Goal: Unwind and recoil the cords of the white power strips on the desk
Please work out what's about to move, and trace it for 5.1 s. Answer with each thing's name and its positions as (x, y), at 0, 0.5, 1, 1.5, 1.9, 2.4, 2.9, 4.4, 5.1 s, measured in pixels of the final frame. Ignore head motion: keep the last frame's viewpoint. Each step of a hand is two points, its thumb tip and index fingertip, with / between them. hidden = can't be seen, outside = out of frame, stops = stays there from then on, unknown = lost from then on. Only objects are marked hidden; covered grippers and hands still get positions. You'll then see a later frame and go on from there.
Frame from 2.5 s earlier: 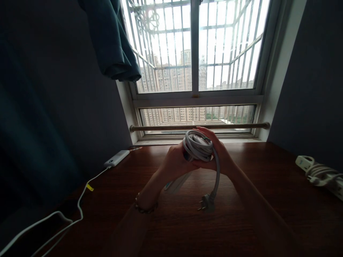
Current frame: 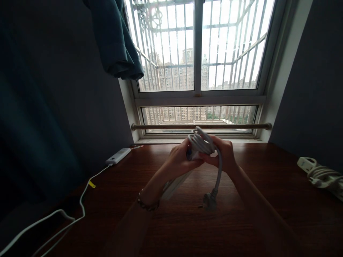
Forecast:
white power strip with blue sockets: (182, 175) (188, 179) (195, 184) (191, 195) (186, 175) (189, 184) (184, 186) (197, 180) (205, 193)
left hand: (203, 164)/(200, 145) (203, 169)/(197, 144) (195, 173)/(199, 154) (191, 140)/(188, 139) (168, 130)/(166, 138) (180, 134)/(177, 141) (181, 132)/(179, 136) (187, 142)/(181, 134) (196, 142)/(207, 142)
right hand: (204, 152)/(203, 136) (207, 143)/(211, 145) (203, 138)/(197, 139) (200, 139)/(191, 149) (200, 144)/(205, 135) (203, 148)/(203, 147) (201, 148)/(200, 152) (203, 145)/(201, 141) (224, 127)/(220, 134)

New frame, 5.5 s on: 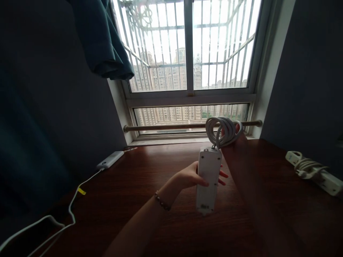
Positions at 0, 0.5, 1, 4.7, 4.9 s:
white power strip with blue sockets: (208, 180) (172, 149) (166, 157) (168, 163) (168, 163)
white power strip with dark switch: (312, 172) (312, 172) (312, 172) (218, 141) (203, 154)
left hand: (209, 187)/(221, 168) (181, 156)/(179, 143) (178, 162)/(173, 152) (194, 151)/(193, 145) (211, 175)/(202, 152)
right hand: (236, 118)/(223, 125) (235, 128)/(236, 128) (218, 147)/(220, 144) (230, 132)/(216, 137) (214, 146)/(201, 148)

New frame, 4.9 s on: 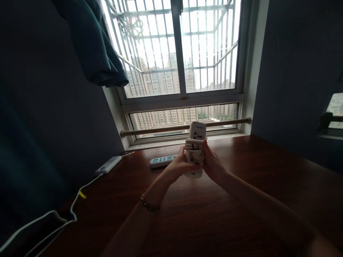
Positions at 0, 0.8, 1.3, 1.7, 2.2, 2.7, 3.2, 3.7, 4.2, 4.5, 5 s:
white power strip with dark switch: (195, 148) (191, 144) (188, 150) (189, 148) (200, 146) (205, 152) (194, 148) (196, 150) (198, 152) (198, 155) (199, 158)
left hand: (203, 165)/(195, 148) (194, 161)/(184, 147) (194, 160)/(187, 149) (192, 155)/(192, 150) (197, 166)/(193, 144) (190, 165)/(195, 143) (196, 162)/(194, 145) (199, 164)/(187, 141) (200, 166)/(186, 143) (199, 167)/(194, 148) (204, 169)/(197, 158)
right hand: (204, 141)/(193, 144) (196, 160)/(200, 157) (197, 170)/(195, 160) (214, 141)/(211, 143) (221, 131)/(218, 135) (227, 126)/(219, 128) (223, 142)/(215, 137) (202, 155)/(204, 151) (208, 143)/(210, 144) (210, 141)/(215, 147) (211, 142)/(215, 145)

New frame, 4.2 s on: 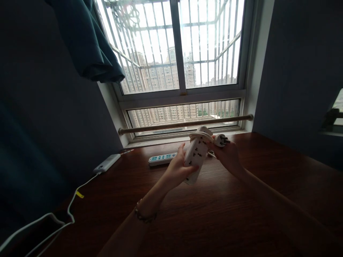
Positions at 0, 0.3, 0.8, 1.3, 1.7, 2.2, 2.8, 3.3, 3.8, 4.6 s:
white power strip with dark switch: (197, 154) (196, 158) (198, 161) (193, 159) (203, 157) (190, 155) (187, 164) (180, 189) (179, 177) (174, 175)
left hand: (199, 167)/(185, 142) (198, 168)/(193, 147) (203, 170)/(197, 159) (194, 163)/(195, 160) (206, 173)/(200, 162) (180, 160)/(189, 158) (192, 162)/(200, 178) (185, 136)/(181, 126) unknown
right hand: (208, 143)/(210, 143) (210, 140)/(215, 147) (211, 141)/(215, 144) (214, 142)/(210, 137) (218, 133)/(219, 137) (228, 133)/(225, 127) (204, 124)/(205, 125) (190, 130)/(191, 131) (194, 123)/(199, 123) (187, 139)/(189, 141)

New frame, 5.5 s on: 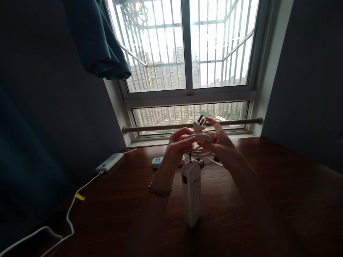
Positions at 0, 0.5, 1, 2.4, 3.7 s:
white power strip with dark switch: (191, 193) (204, 182) (200, 162) (164, 173) (170, 172)
left hand: (196, 138)/(193, 140) (193, 131)/(197, 127) (211, 158)/(211, 154) (174, 179)/(173, 168) (182, 177)/(178, 165)
right hand: (198, 142)/(204, 119) (216, 122)/(214, 127) unknown

